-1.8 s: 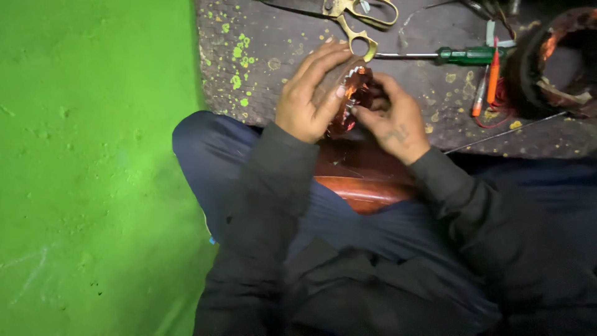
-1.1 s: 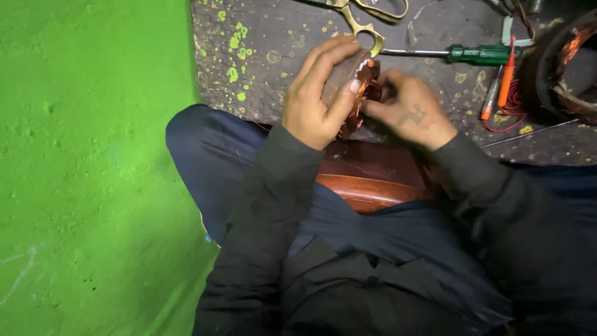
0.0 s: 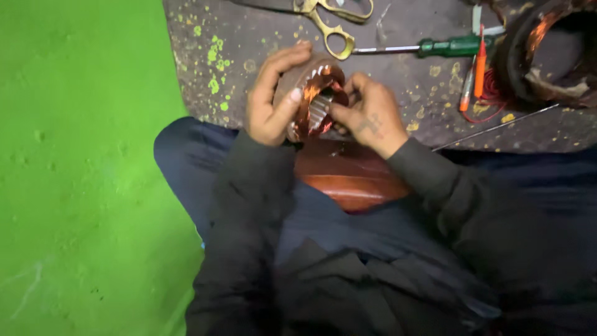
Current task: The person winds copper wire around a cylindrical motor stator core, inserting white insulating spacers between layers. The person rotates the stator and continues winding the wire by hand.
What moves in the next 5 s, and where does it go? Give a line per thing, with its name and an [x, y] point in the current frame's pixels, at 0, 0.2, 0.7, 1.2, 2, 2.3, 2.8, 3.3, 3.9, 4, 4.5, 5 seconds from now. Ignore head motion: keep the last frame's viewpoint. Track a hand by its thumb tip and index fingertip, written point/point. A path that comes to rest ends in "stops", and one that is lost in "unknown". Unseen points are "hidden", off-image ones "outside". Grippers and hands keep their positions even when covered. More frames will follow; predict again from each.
left hand: [299, 91]/[305, 56] [302, 94]/[307, 57] [325, 103]/[300, 63] [333, 115]/[327, 76] [305, 103]/[294, 58] [312, 108]/[296, 62] [331, 113]/[303, 61] [309, 110]/[292, 64] [319, 105]/[296, 61] [319, 106]/[297, 60] [320, 110]/[292, 60] [318, 113]/[287, 62]
right hand: [333, 110]/[345, 103] [329, 108]/[343, 98] [341, 99]/[345, 70] [350, 106]/[344, 75] [335, 110]/[349, 112] [340, 113]/[352, 114] [342, 114]/[358, 124] [337, 112]/[352, 119] [340, 104]/[345, 78] [341, 99]/[343, 76] [342, 108]/[349, 91] [338, 110]/[356, 119]

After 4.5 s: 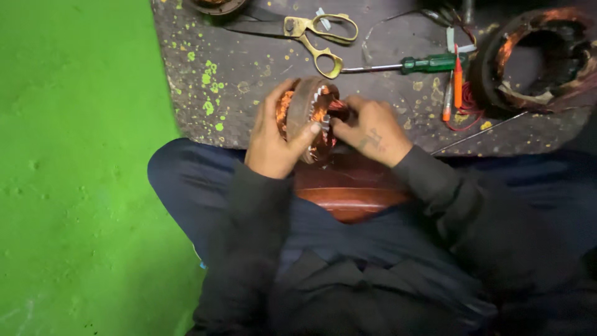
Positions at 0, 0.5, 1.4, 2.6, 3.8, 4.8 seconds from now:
small copper-wound motor stator: [308, 118] [306, 118] [307, 122] [331, 101] [305, 113] [331, 103]
left hand: [316, 128]/[287, 83] [314, 131]/[282, 84] [315, 137]/[288, 86] [336, 136]/[305, 77] [301, 119]/[289, 76] [307, 115]/[289, 79]
right hand: [335, 124]/[341, 108] [332, 126]/[349, 133] [331, 129]/[344, 126] [340, 108]/[344, 90] [337, 120]/[335, 96] [341, 116]/[343, 82]

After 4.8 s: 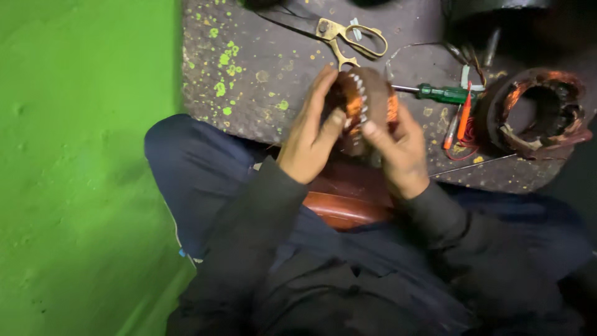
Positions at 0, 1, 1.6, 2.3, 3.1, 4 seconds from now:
small copper-wound motor stator: [362, 109] [373, 113] [369, 114] [391, 135] [422, 209] [412, 223]
left hand: [339, 114]/[329, 76] [340, 123]/[336, 94] [329, 137]/[331, 129] outside [389, 278]/[359, 176] [381, 243]/[380, 190]
right hand: [370, 124]/[372, 94] [427, 92]/[392, 85] [419, 92]/[390, 92] [455, 122]/[418, 104] [491, 222]/[457, 226] [471, 309]/[433, 223]

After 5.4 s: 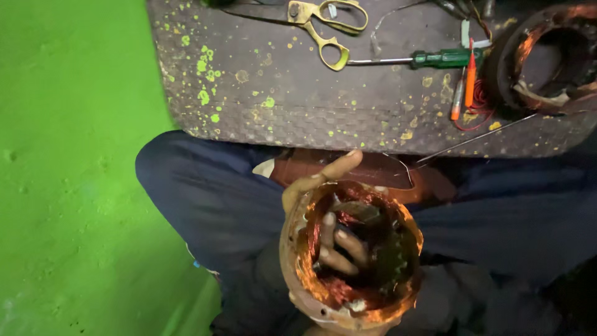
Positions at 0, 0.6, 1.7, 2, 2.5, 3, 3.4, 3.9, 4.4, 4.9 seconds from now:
small copper-wound motor stator: [353, 254] [361, 230] [356, 182] [377, 160] [408, 149] [414, 142] [412, 141] [403, 145] [354, 174] [312, 170]
left hand: [334, 215]/[331, 162] [369, 210]/[351, 151] [358, 191]/[335, 138] [343, 172]/[334, 132] [367, 184]/[352, 130] [378, 190]/[355, 128] [380, 190]/[352, 126] [378, 188]/[349, 121] [358, 167]/[349, 129] [329, 143]/[329, 114]
right hand: [305, 289]/[324, 226] [300, 282]/[315, 231] [325, 289]/[326, 245] [436, 143]/[428, 123] [496, 109]/[442, 107] [495, 108]/[446, 104] [494, 104]/[445, 100] [488, 129]/[443, 113] [326, 245]/[327, 222] [356, 176]/[372, 119]

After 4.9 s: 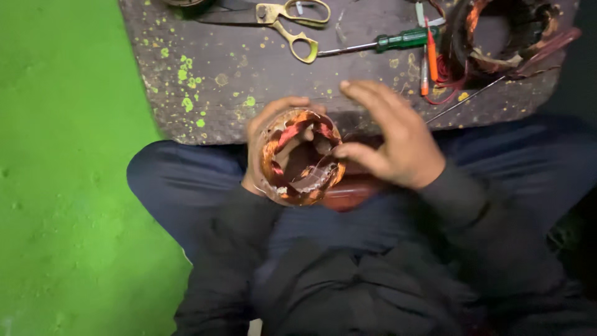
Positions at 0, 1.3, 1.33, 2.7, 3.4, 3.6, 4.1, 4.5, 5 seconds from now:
small copper-wound motor stator: [298, 156] [299, 131] [298, 129] [287, 113] [288, 108] [289, 110] [283, 107] [283, 108] [283, 102]
left hand: [310, 128]/[307, 102] [288, 107]/[286, 84] [288, 106]/[286, 83] [272, 137]/[270, 123] [276, 124]/[275, 111] [272, 122]/[271, 116] [273, 110]/[268, 91] [271, 108]/[271, 96] [268, 104]/[269, 89]
right hand: [339, 154]/[344, 97] [464, 198]/[460, 177] [453, 183]/[446, 164] [305, 157]/[309, 128] [302, 156]/[309, 124] [305, 155]/[313, 128] [312, 159]/[300, 126] [338, 138]/[309, 107] [320, 117]/[313, 101]

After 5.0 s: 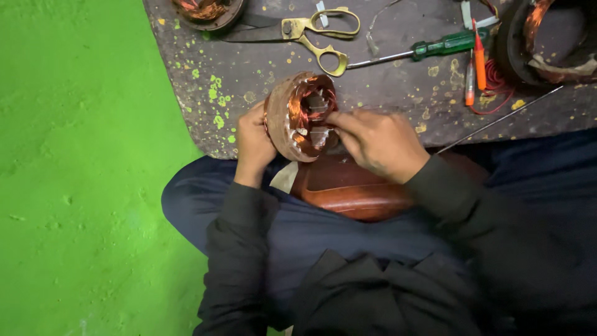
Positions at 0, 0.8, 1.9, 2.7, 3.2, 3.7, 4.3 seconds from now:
left hand: [287, 117]/[287, 102] [289, 122]/[285, 113] [297, 127]/[292, 114] [303, 168]/[281, 122] [318, 168]/[304, 123] [321, 164]/[301, 115] [319, 168]/[303, 117]
right hand: [339, 133]/[330, 117] [381, 146]/[390, 126] [344, 144]/[323, 128] [329, 136]/[328, 105] [331, 134]/[331, 109] [342, 126]/[333, 113] [338, 130]/[334, 117]

